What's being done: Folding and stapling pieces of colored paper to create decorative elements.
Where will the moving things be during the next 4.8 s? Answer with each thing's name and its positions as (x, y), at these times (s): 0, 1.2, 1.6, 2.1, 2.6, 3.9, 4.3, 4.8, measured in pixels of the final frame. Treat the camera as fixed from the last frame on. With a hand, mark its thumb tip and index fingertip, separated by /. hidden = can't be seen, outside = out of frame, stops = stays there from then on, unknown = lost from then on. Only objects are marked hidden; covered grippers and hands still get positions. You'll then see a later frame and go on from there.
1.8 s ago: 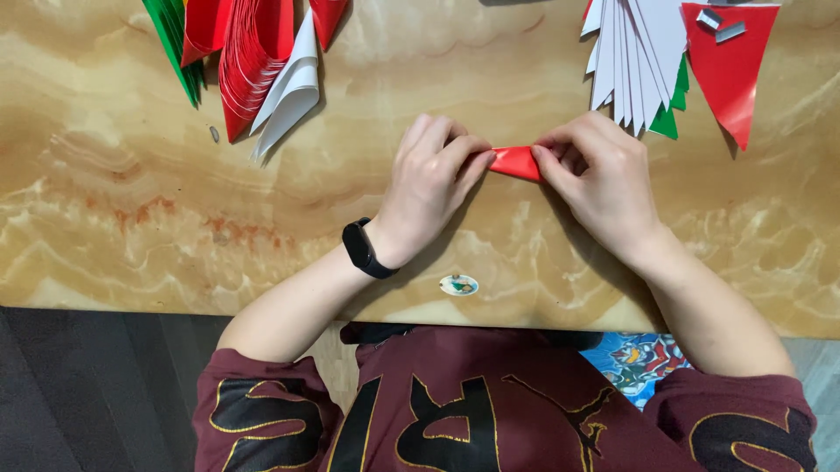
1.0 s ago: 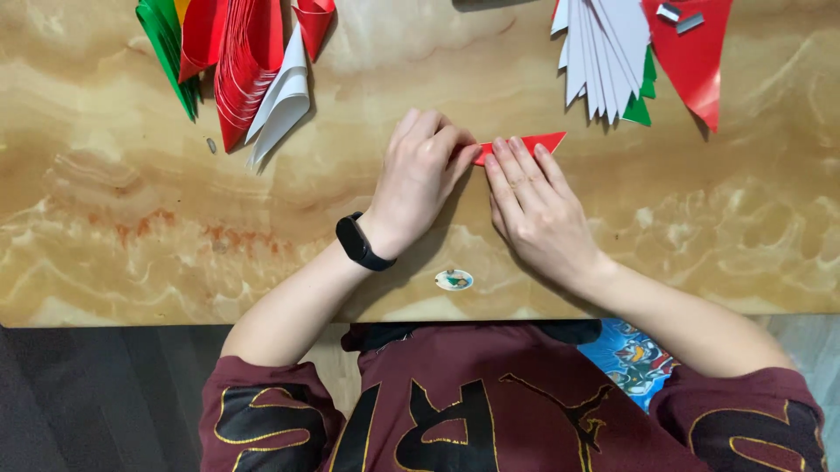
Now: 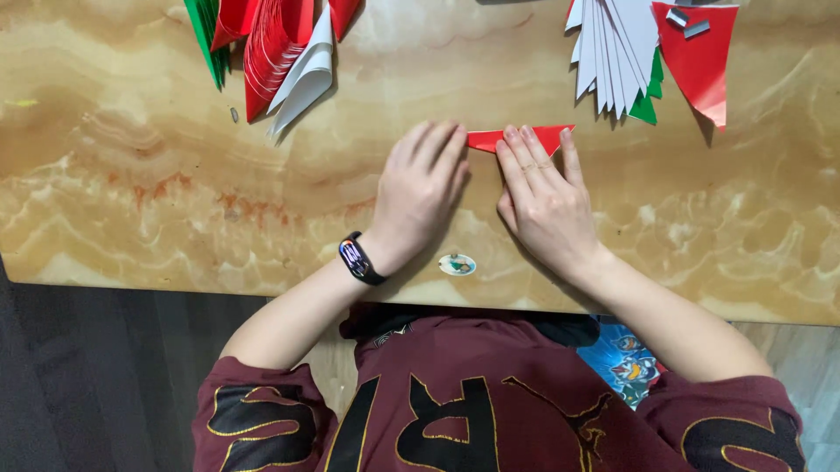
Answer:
left hand: (471, 162)/(469, 127) (491, 198)/(492, 147) (464, 168)/(416, 110) (494, 209)/(484, 147) (456, 145)/(462, 135) (493, 193)/(500, 135) (488, 188)/(478, 129) (480, 162)/(468, 117)
right hand: (510, 179)/(497, 140) (505, 181)/(495, 140) (507, 183)/(497, 140) (509, 184)/(498, 141) (511, 186)/(498, 143) (506, 186)/(499, 139) (519, 194)/(515, 152) (549, 182)/(541, 158)

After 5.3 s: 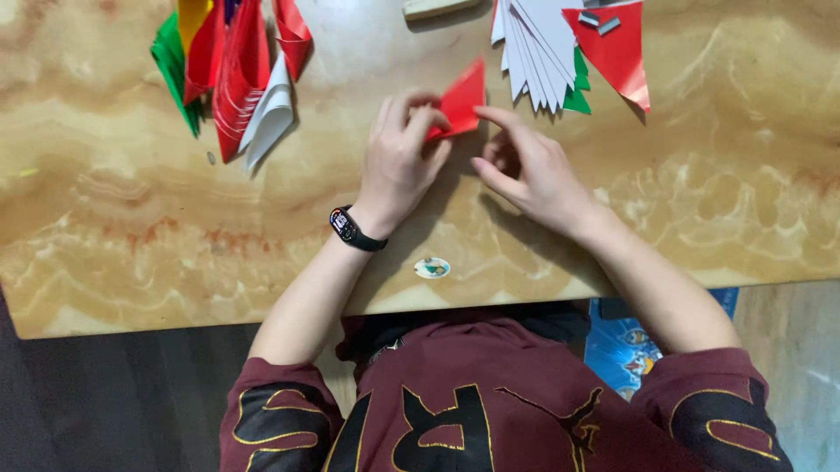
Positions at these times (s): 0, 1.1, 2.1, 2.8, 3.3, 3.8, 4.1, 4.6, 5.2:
folded red paper triangle: (458, 105) outside outside outside outside outside outside outside outside
small cream stapler: (441, 8) (441, 8) (441, 8) (441, 8) (441, 8) (441, 8) (441, 8) outside outside
left hand: (446, 144)/(442, 127) outside outside (506, 8)/outside (531, 10)/outside (529, 10)/outside (521, 2)/outside outside outside
right hand: (479, 165)/(479, 108) outside outside outside outside outside outside (442, 5)/outside outside

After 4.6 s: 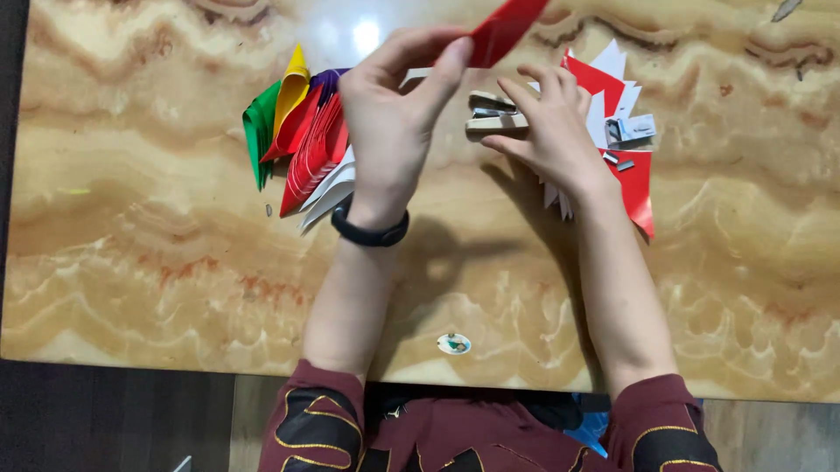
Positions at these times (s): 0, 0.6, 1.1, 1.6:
folded red paper triangle: (508, 26) (561, 38) (601, 64) (630, 93)
small cream stapler: (500, 115) (568, 117) (586, 131) (589, 139)
left hand: (462, 56)/(465, 38) (498, 71)/(503, 55) (526, 91)/(532, 79) (542, 117)/(552, 100)
right hand: (487, 140)/(500, 81) (546, 146)/(561, 98) (551, 169)/(569, 95) (554, 171)/(571, 110)

